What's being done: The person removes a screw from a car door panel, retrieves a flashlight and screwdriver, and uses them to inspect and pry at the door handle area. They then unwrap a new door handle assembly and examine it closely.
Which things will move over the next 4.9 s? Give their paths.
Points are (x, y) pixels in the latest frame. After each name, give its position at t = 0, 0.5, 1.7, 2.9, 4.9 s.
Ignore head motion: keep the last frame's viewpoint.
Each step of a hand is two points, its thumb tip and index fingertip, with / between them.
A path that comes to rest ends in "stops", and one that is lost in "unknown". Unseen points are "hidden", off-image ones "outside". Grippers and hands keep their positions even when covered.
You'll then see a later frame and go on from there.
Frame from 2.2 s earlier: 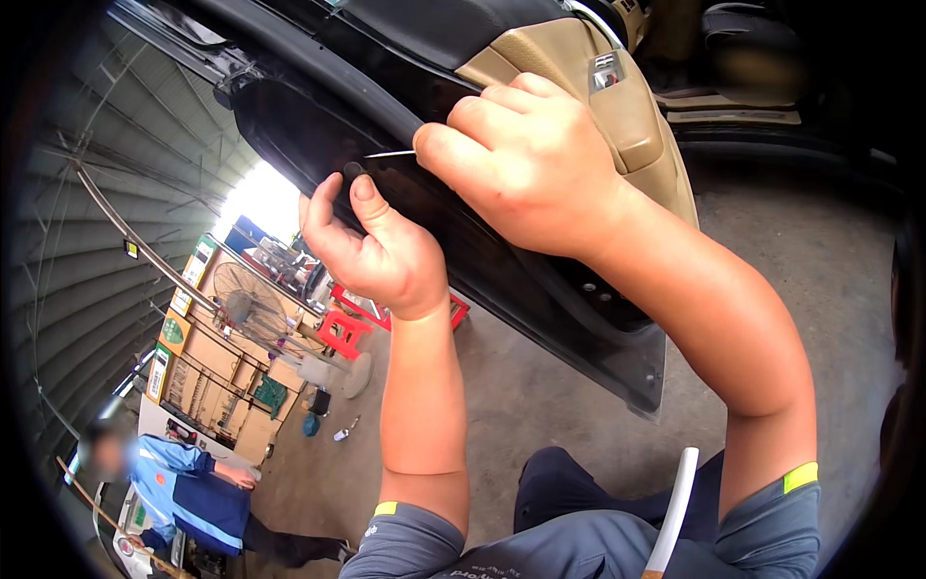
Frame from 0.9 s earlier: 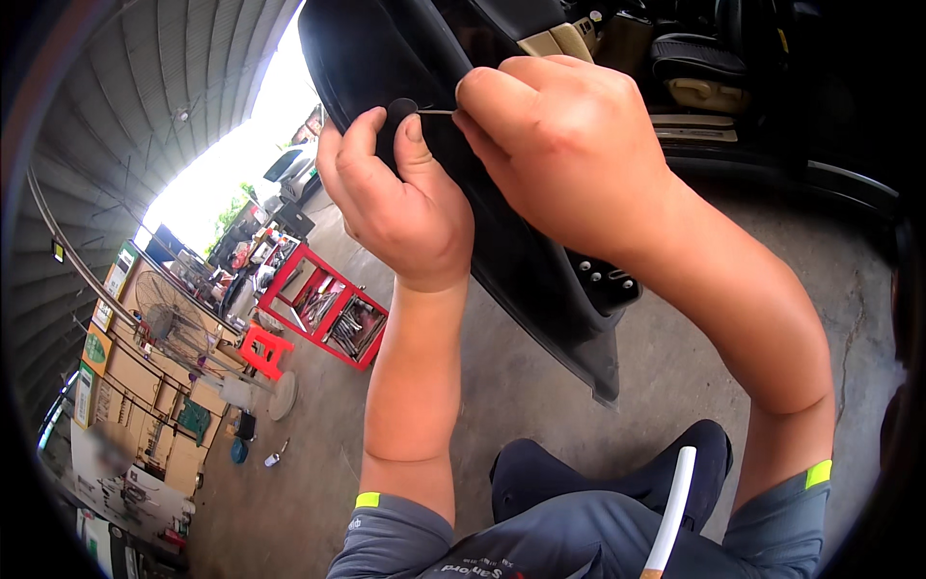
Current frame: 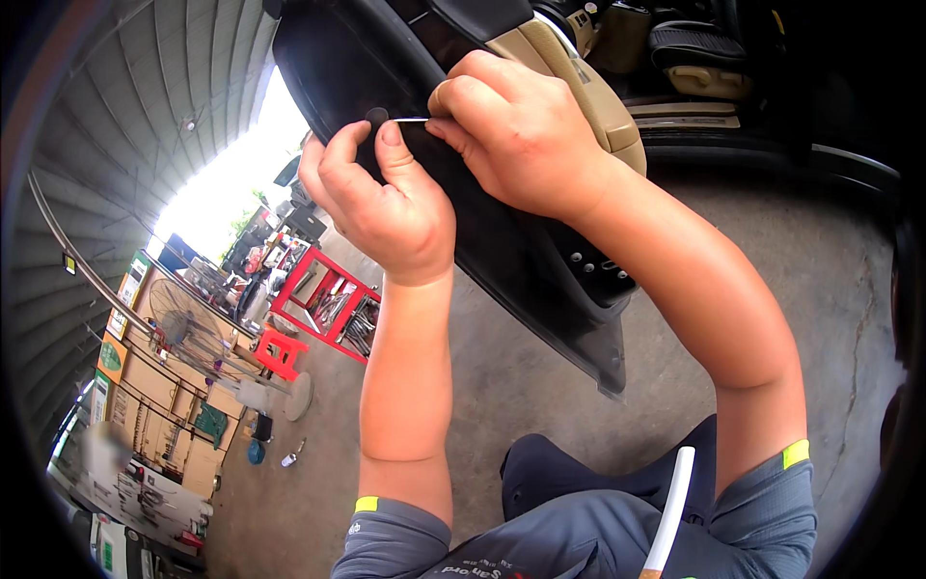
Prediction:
small thin screwdriver: (422, 120) (412, 122) (413, 123) hidden (609, 470)
black car door with beige trim: (485, 203) (485, 203) (485, 203) (509, 166) (554, 149)
left hand: (394, 128)/(356, 125) (377, 129)/(353, 138) (379, 131)/(355, 120) (458, 320)/(461, 315) (572, 466)/(578, 462)
right hand: (440, 132)/(456, 114) (442, 137)/(449, 123) (429, 140)/(454, 120) (493, 93)/(500, 88) (602, 477)/(608, 473)

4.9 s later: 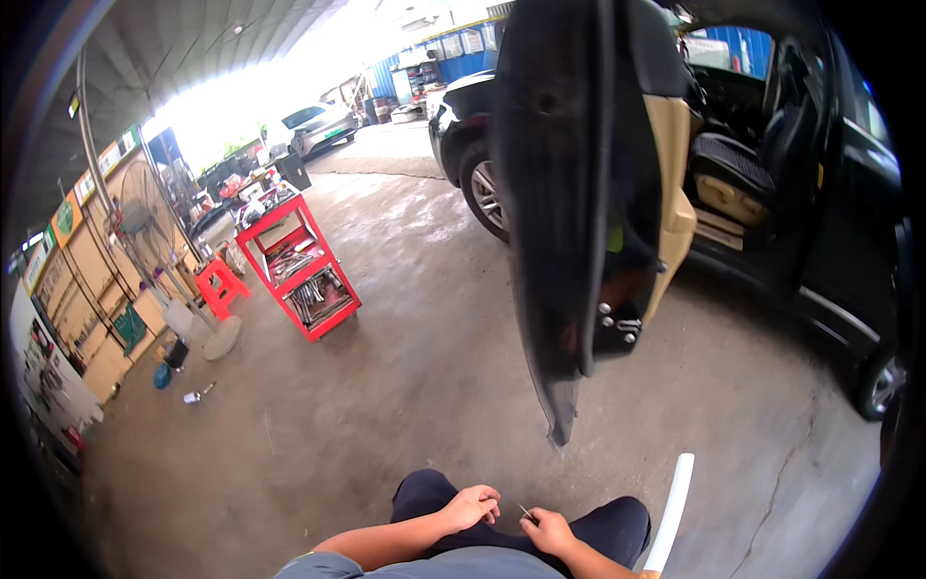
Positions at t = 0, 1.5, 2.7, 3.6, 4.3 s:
small thin screwdriver: (530, 515) (333, 240) (304, 184) (280, 210) (265, 214)
left hand: (494, 501)/(500, 499) (231, 286)/(236, 294) (252, 254)/(254, 257) (250, 261)/(251, 265) (257, 270)/(256, 276)
right hand: (522, 519)/(527, 518) (337, 256)/(348, 265) (314, 190)/(315, 195) (284, 215)/(286, 219) (266, 215)/(264, 220)

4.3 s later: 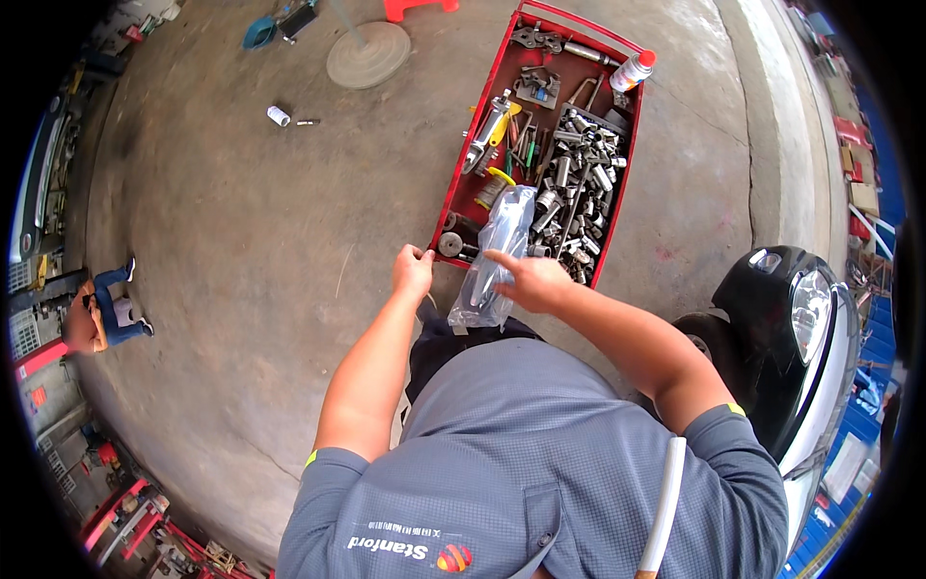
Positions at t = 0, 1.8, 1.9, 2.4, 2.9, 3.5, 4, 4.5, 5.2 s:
left hand: (430, 251)/(423, 260) (459, 346)/(456, 350) (546, 360)/(540, 357) (645, 212)/(633, 218) (654, 59)/(648, 60) outside outside outside outside
right hand: (501, 285)/(498, 253) (679, 313)/(677, 301) (726, 308)/(725, 299) (756, 199)/(753, 193) (771, 193)/(770, 197) outside outside unknown

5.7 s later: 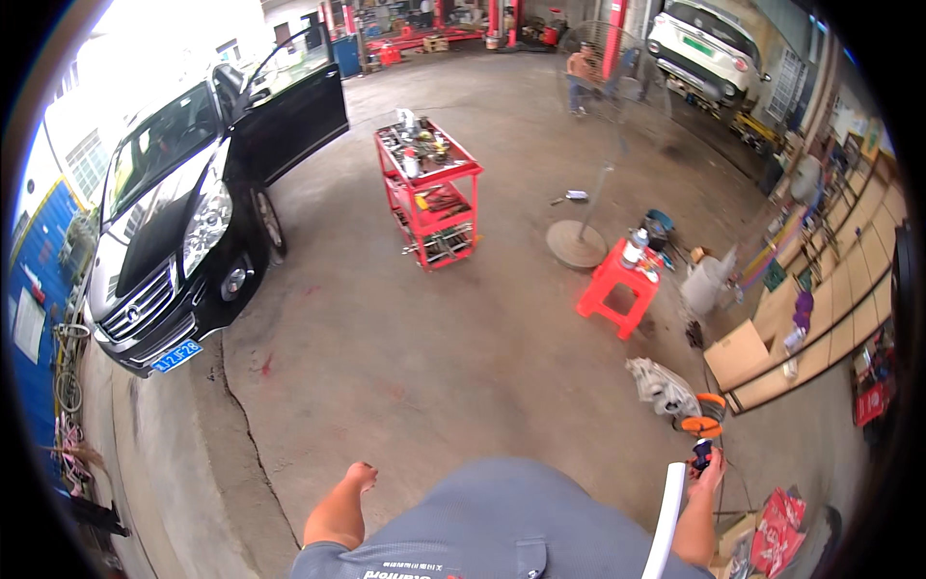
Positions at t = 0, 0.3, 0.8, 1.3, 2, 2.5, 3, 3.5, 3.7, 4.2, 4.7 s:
black car door with beige trim: (292, 116) (292, 116) (292, 116) (292, 116) (292, 116) (292, 116) (292, 116) (313, 107) stops
blue headlamp with orange strap: (703, 455) (572, 357) (367, 213) (341, 143) (358, 93) (384, 81) (378, 62) (350, 70) (338, 75) (341, 67) (344, 65)
left hand: (373, 471)/(374, 472) (347, 405)/(348, 407) (283, 399)/(286, 404) (266, 217)/(266, 220) (292, 163)/(291, 167) (334, 96)/(334, 98) (333, 83)/(326, 81) (338, 71)/(327, 71) stops
right hand: (718, 447)/(714, 450) (616, 372)/(616, 376) (370, 209)/(372, 212) (347, 140)/(348, 144) (359, 90)/(363, 93) (385, 79)/(389, 81) (378, 60)/(380, 62) (351, 68)/(348, 73) (342, 75)/(335, 78) (341, 71)/(339, 64) (344, 69)/(342, 62)

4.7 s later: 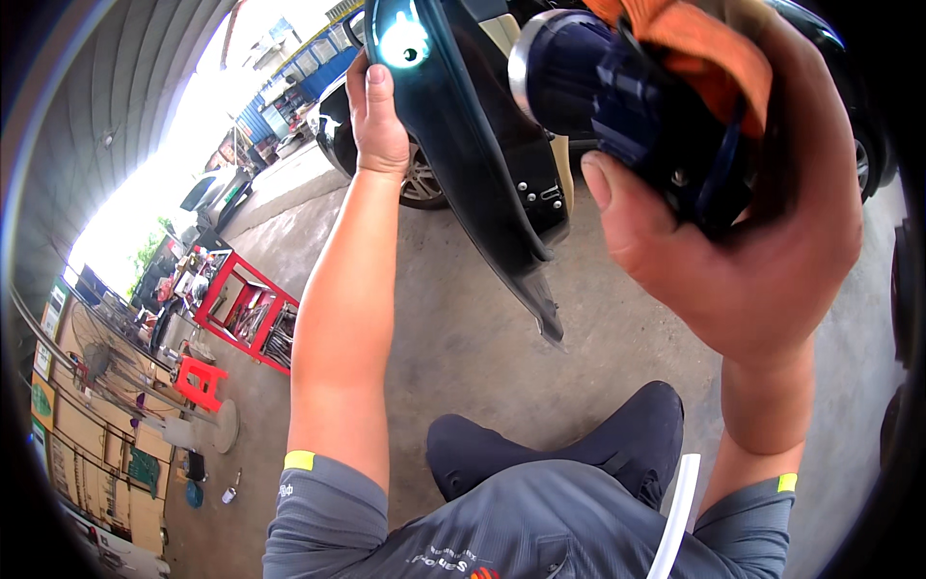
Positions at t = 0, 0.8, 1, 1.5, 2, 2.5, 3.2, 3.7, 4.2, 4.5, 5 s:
black car door with beige trim: (470, 145) (404, 143) (381, 138) (461, 154) (468, 87) (436, 77) (436, 77) hidden hidden hidden hidden
blue headlamp with orange strap: (644, 109) (706, 123) (711, 122) (564, 139) (317, 205) (265, 312) (170, 385) (161, 424) (159, 439) (180, 451) (144, 488)
left hand: (373, 64)/(379, 44) (343, 68)/(375, 46) (321, 81)/(358, 64) (375, 85)/(362, 67) (463, 125)/(424, 76) outside (230, 519)/(240, 519) outside outside outside outside
right hand: (644, 176)/(704, 32) (680, 166)/(733, 43) (687, 161)/(737, 37) (570, 200)/(620, 75) (313, 282)/(346, 149) (253, 367)/(285, 257) (166, 395)/(175, 363) (257, 374)/(266, 361) (156, 442)/(161, 436) (180, 459)/(182, 453) (143, 491)/(145, 488)

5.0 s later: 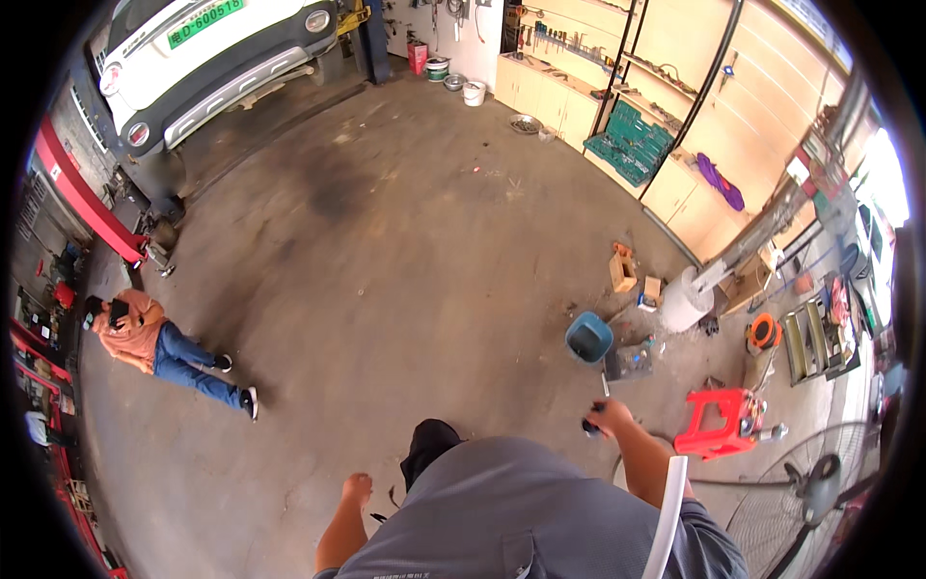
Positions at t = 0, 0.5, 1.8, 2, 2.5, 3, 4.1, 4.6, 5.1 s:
blue headlamp with orange strap: (595, 420) (568, 298) (547, 132) (544, 116) (531, 81) (496, 77) (479, 82) (478, 75) (473, 77)
left hand: (369, 481)/(371, 480) (358, 312)/(359, 311) (422, 83)/(419, 87) (461, 75)/(459, 78) (498, 68)/(496, 72) (496, 78)/(495, 81) (544, 32)/(543, 33) stops
right hand: (587, 419)/(595, 414) (562, 289)/(569, 294) (528, 124)/(531, 127) (539, 114)/(542, 117) (527, 77)/(535, 83) (496, 74)/(502, 82) (480, 78)/(481, 87) stops

